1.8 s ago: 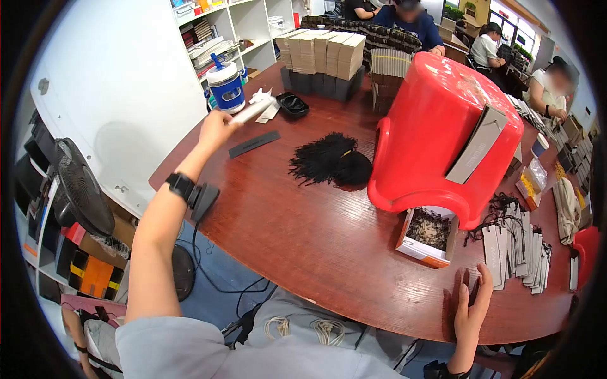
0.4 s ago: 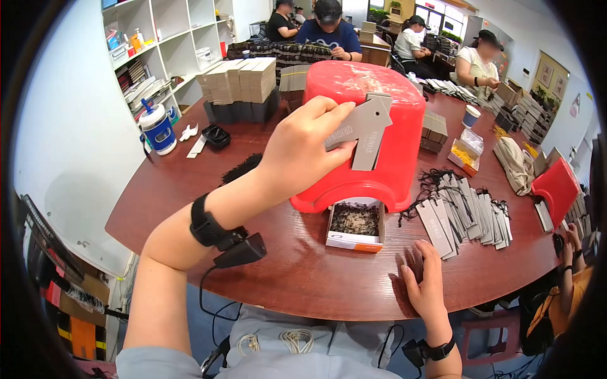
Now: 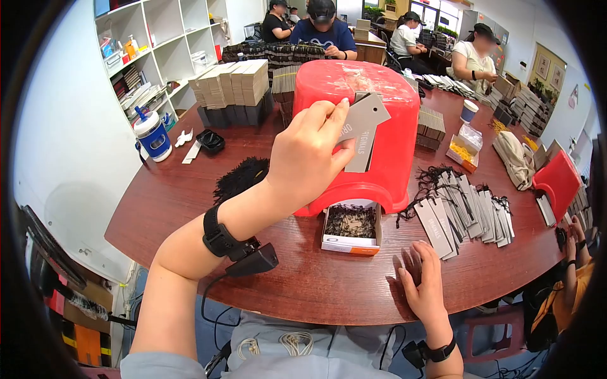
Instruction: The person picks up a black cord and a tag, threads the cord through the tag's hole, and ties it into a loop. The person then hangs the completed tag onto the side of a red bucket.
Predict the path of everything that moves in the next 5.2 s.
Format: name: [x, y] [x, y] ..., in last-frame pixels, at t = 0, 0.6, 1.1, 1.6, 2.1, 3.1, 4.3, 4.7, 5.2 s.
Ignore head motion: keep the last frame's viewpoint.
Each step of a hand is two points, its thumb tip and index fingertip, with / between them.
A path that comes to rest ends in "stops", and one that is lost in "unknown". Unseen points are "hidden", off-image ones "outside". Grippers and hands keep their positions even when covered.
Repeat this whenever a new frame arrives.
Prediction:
grey ORIGINALS tag: [352, 124] [350, 121] [363, 135] stops
black tag: hidden [381, 138] [350, 145] [350, 145] [350, 145] hidden hidden hidden hidden
black cord: hidden hidden hidden hidden hidden [266, 246] [333, 181] [346, 189] [351, 197]
left hand: [345, 140]/[347, 105] [349, 146]/[341, 108] [235, 162]/[237, 158] [256, 174]/[258, 176] [254, 173]/[257, 176] [274, 237]/[301, 272] [330, 185]/[342, 193] [339, 196]/[348, 205] [345, 204]/[356, 213]

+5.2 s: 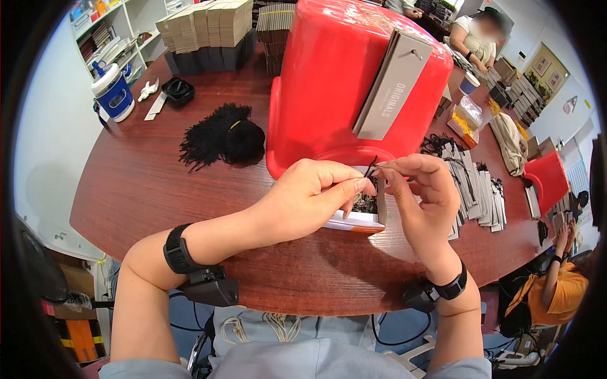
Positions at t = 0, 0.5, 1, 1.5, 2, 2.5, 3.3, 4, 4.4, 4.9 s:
black cord: [369, 171] [366, 172] [376, 180] [383, 190] [384, 185] [373, 207] [371, 205] [374, 207] [374, 203] [347, 203]
left hand: [362, 182]/[372, 192] [363, 181]/[365, 198] [369, 194]/[367, 208] [368, 205]/[381, 213] [365, 196]/[378, 200] [361, 211]/[369, 180] [369, 202]/[376, 194] [368, 203]/[375, 200] [367, 204]/[375, 205] [359, 207]/[364, 202]
right hand: [390, 174]/[396, 165] [384, 181]/[392, 171] [390, 184]/[387, 173] [397, 186]/[393, 178] [407, 176]/[422, 162] [397, 191]/[421, 181] [388, 187]/[404, 177] [386, 191]/[401, 182] [399, 185]/[402, 161] [369, 198]/[375, 187]

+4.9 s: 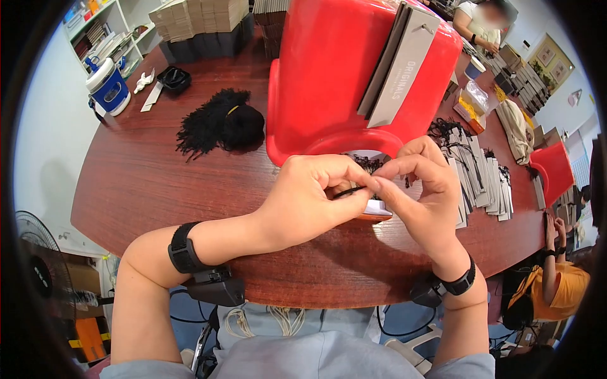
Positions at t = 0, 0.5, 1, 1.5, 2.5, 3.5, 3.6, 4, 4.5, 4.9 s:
grey ORIGINALS tag: [403, 69] [403, 69] [403, 69] [403, 69] [403, 69] [405, 73] [405, 75] [403, 80] [399, 79] [396, 104]
black cord: [353, 190] [362, 204] [385, 171] [380, 169] hidden hidden hidden [467, 15] [496, 46] [477, 85]
left hand: [366, 195]/[371, 189] [368, 173]/[378, 172] [359, 171]/[369, 161] [360, 175]/[368, 165] [364, 207]/[371, 199] [416, 39]/[403, 16] [411, 39]/[402, 24] [412, 49]/[406, 42] [394, 53]/[413, 40] [385, 88]/[402, 69]
right hand: [376, 185]/[383, 173] [393, 182]/[390, 167] [391, 167]/[376, 163] [387, 180]/[387, 180] [361, 189]/[348, 168] [473, 124]/[461, 128] [484, 103]/[468, 108] [448, 61]/[440, 66] [459, 72]/[446, 65] [441, 39]/[424, 44]

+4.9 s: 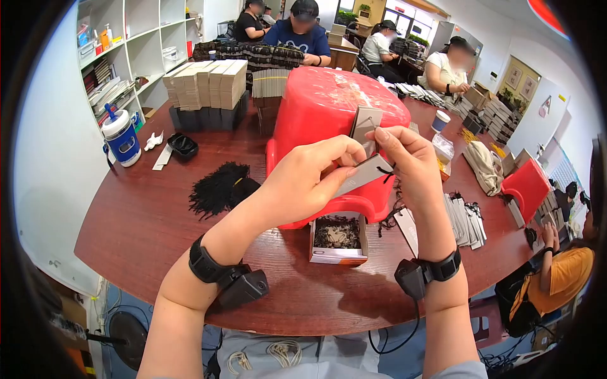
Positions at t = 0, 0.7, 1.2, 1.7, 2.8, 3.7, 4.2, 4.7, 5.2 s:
grey ORIGINALS tag: [357, 178] [346, 209] [347, 232] [348, 230] [426, 220] [405, 223] [397, 215] stops
black cord: [385, 170] [388, 171] [427, 190] [442, 182] [408, 203] [390, 204] hidden hidden hidden
left hand: [346, 172]/[356, 159] [357, 183]/[363, 171] [354, 212]/[371, 197] [349, 212]/[381, 180] [372, 208]/[374, 189] [366, 186]/[374, 175] [231, 175]/[235, 171] [230, 204]/[226, 203] [233, 218]/[237, 218]
right hand: [382, 133]/[372, 137] [392, 174]/[387, 150] [506, 175]/[518, 167] [514, 169]/[521, 162] [428, 228]/[428, 231] [415, 246]/[411, 226] [411, 235]/[410, 210] [297, 259]/[288, 238] [243, 209]/[245, 208]

